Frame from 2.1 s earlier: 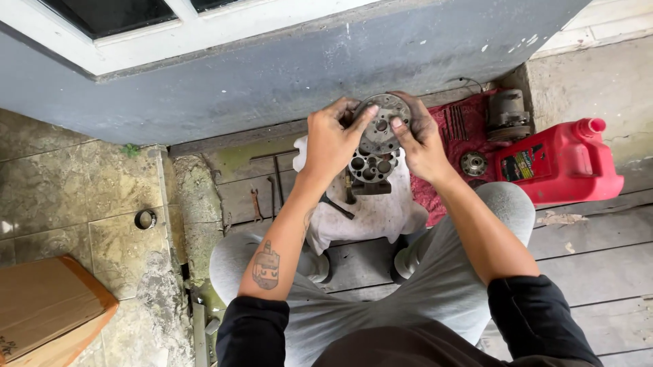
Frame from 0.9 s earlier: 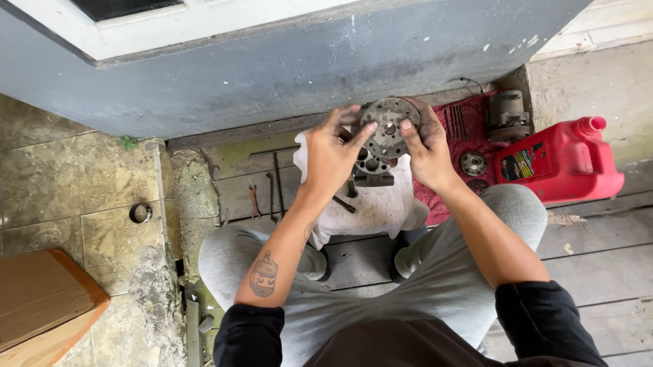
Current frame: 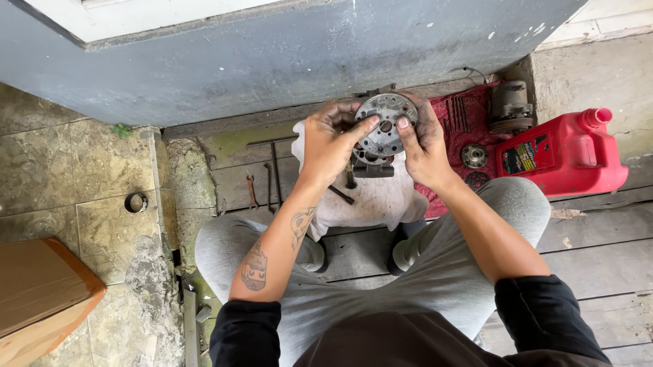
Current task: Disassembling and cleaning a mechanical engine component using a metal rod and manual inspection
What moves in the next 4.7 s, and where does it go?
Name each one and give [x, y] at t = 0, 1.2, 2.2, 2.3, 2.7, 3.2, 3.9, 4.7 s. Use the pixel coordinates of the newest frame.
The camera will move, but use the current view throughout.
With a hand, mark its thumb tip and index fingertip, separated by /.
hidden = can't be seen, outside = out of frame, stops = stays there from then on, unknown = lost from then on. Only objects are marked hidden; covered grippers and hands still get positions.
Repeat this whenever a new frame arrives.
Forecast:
round perforated metal valve plate: [386, 125] [392, 127] [393, 134] [392, 133] [391, 138] [391, 137] [390, 138] [391, 126]
left hand: [375, 121]/[360, 106] [377, 116]/[368, 100] [375, 120]/[378, 110] [376, 123]/[377, 110] [377, 137]/[379, 118] [378, 127]/[376, 114] [373, 127]/[375, 126] [365, 119]/[367, 110]
right hand: [397, 119]/[392, 95] [406, 121]/[400, 99] [405, 128]/[401, 106] [406, 127]/[402, 106] [404, 132]/[399, 110] [406, 129]/[400, 107] [402, 127]/[393, 110] [397, 134]/[394, 120]

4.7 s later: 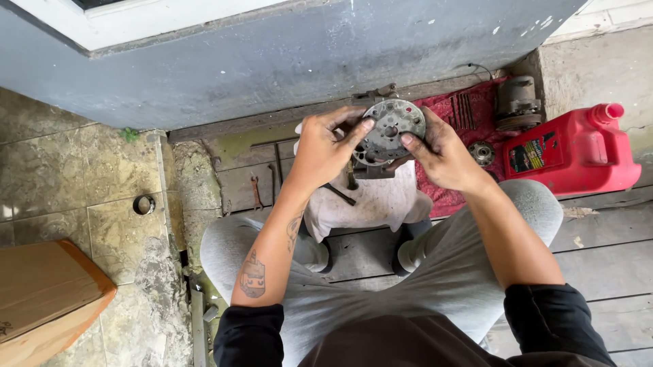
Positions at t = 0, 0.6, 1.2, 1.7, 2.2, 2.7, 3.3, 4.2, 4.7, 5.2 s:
round perforated metal valve plate: [393, 129] [398, 112] [392, 119] [398, 119] [397, 126] [397, 135] [397, 134] [391, 140] [397, 138] [392, 141]
left hand: [366, 123]/[368, 114] [365, 121]/[366, 127] [370, 114]/[360, 100] [371, 118]/[372, 114] [375, 128]/[370, 115] [371, 136]/[370, 121] [385, 130]/[375, 117] [381, 121]/[382, 120] [381, 131]/[381, 122] [382, 126]/[381, 128]
right hand: [398, 138]/[395, 124] [415, 111]/[410, 101] [416, 115]/[406, 103] [426, 113]/[415, 104] [412, 118]/[400, 108] [418, 121]/[406, 110] [415, 126]/[404, 114] [409, 132]/[401, 117] [415, 128]/[405, 115] [411, 127]/[399, 120]

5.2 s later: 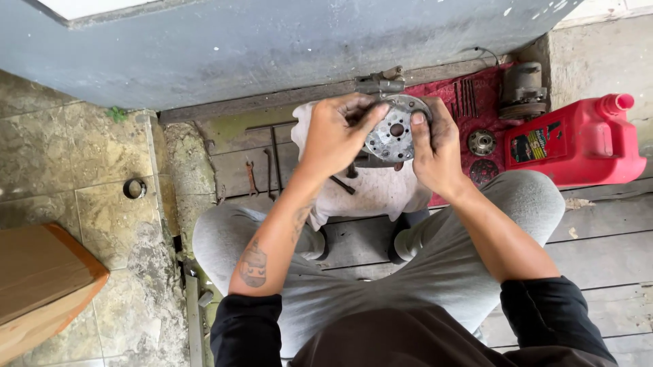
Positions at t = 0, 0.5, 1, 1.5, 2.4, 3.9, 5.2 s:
round perforated metal valve plate: [397, 128] [400, 126] [397, 125] [397, 126] [398, 116] [387, 113] [383, 130]
left hand: [387, 111]/[385, 114] [384, 112]/[387, 107] [389, 103]/[386, 102] [370, 116]/[374, 109] [376, 110]/[375, 92] [371, 100]/[371, 91] [364, 118]/[370, 111]
right hand: [418, 113]/[405, 104] [420, 112]/[408, 101] [419, 107]/[404, 105] [421, 107]/[404, 101] [418, 101]/[403, 95] [401, 115]/[398, 93] [389, 121]/[382, 122]

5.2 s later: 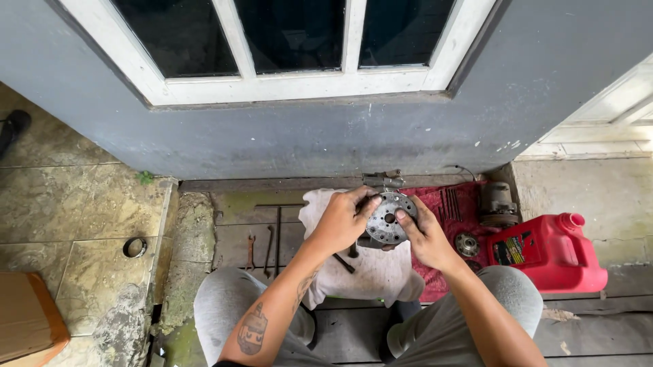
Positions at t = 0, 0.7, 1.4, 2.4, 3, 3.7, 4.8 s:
left hand: [377, 207]/[381, 203] [372, 208]/[376, 212] [368, 197]/[372, 190] [370, 218]/[376, 205] [378, 208]/[377, 196] [374, 208]/[373, 206] [377, 215]/[377, 211]
right hand: [395, 212]/[390, 213] [385, 221]/[379, 217] [393, 208]/[391, 190] [400, 216]/[387, 206] [402, 211]/[392, 206] [404, 203]/[395, 200] [406, 204]/[399, 201]

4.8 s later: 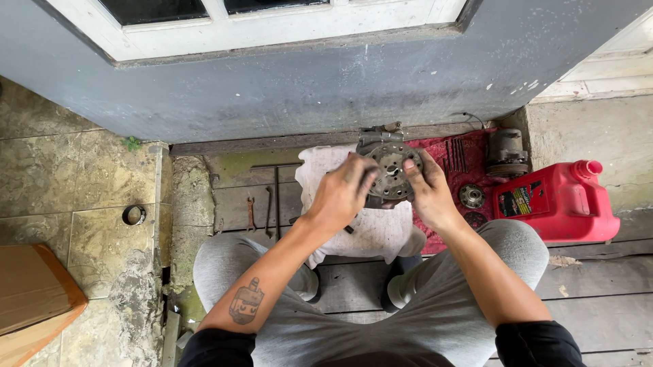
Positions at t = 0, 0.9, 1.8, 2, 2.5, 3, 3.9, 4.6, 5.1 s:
round perforated metal valve plate: [392, 171] [388, 178] [388, 178] [387, 180] stops
left hand: [374, 172]/[374, 168] [378, 176]/[390, 173] [374, 171]/[369, 164] [370, 171]/[360, 165] [371, 172]/[356, 171] [377, 177]/[372, 164] [370, 179]/[374, 173] [376, 189]/[382, 166] [372, 189]/[381, 165]
right hand: [408, 159]/[399, 155] [398, 165]/[387, 161] [397, 168]/[386, 161] [395, 171]/[385, 164] [393, 175]/[382, 167] [381, 178]/[382, 168] [382, 182]/[390, 161] [381, 176]/[388, 165] [382, 178]/[390, 169]

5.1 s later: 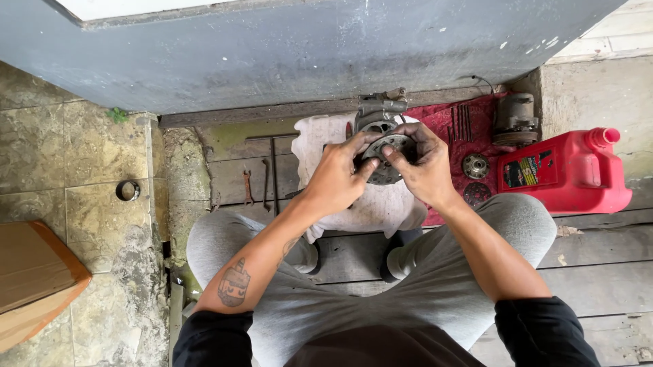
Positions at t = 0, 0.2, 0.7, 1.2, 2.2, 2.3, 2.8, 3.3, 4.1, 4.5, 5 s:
round perforated metal valve plate: [389, 159] [392, 159] [389, 153] [389, 163] [375, 158] [375, 161] [371, 158] [380, 161] [376, 167] [371, 169] [370, 170]
left hand: [373, 164]/[383, 137] [379, 160]/[383, 129] [379, 160]/[385, 138] [376, 167]/[386, 149] [369, 152]/[364, 131] [370, 154]/[368, 134] [366, 147]/[369, 140] [375, 152]/[379, 144] [372, 149]/[381, 149] stops
right hand: [384, 151]/[393, 141] [390, 144]/[397, 137] [396, 139]/[400, 134] [388, 149]/[386, 142] [393, 147]/[386, 147] [392, 148]/[384, 146] [385, 151]/[389, 145] [385, 151]/[400, 141] [387, 155]/[388, 146] [390, 169]/[390, 150] [387, 161]/[385, 151]

